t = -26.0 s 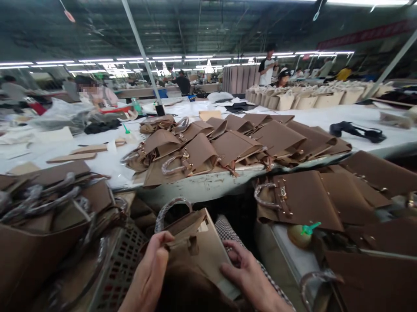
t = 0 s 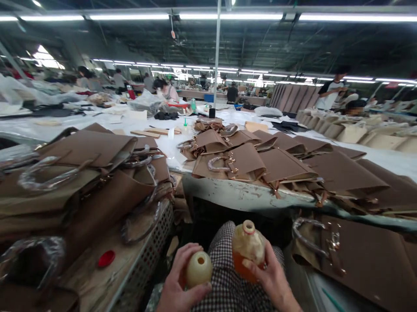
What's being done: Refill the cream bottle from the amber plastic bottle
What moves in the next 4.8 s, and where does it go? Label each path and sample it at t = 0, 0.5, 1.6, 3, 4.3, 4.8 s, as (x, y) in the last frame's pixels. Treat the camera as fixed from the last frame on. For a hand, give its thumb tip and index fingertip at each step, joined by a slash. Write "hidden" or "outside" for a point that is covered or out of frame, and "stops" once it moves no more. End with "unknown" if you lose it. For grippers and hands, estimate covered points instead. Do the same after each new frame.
cream squeeze bottle: (199, 270) (173, 282) (170, 285) (170, 288) (174, 288) (175, 288)
amber plastic bottle: (248, 251) (220, 245) (214, 237) (213, 235) (213, 231) (214, 229)
left hand: (207, 283)/(200, 253) (179, 299)/(176, 260) (173, 305)/(174, 262) (175, 309)/(175, 265) (180, 309)/(179, 265) (181, 307)/(180, 266)
right hand: (246, 260)/(252, 236) (242, 249)/(220, 225) (217, 247)/(212, 227) (220, 248)/(213, 227) (225, 246)/(207, 226) (221, 248)/(209, 228)

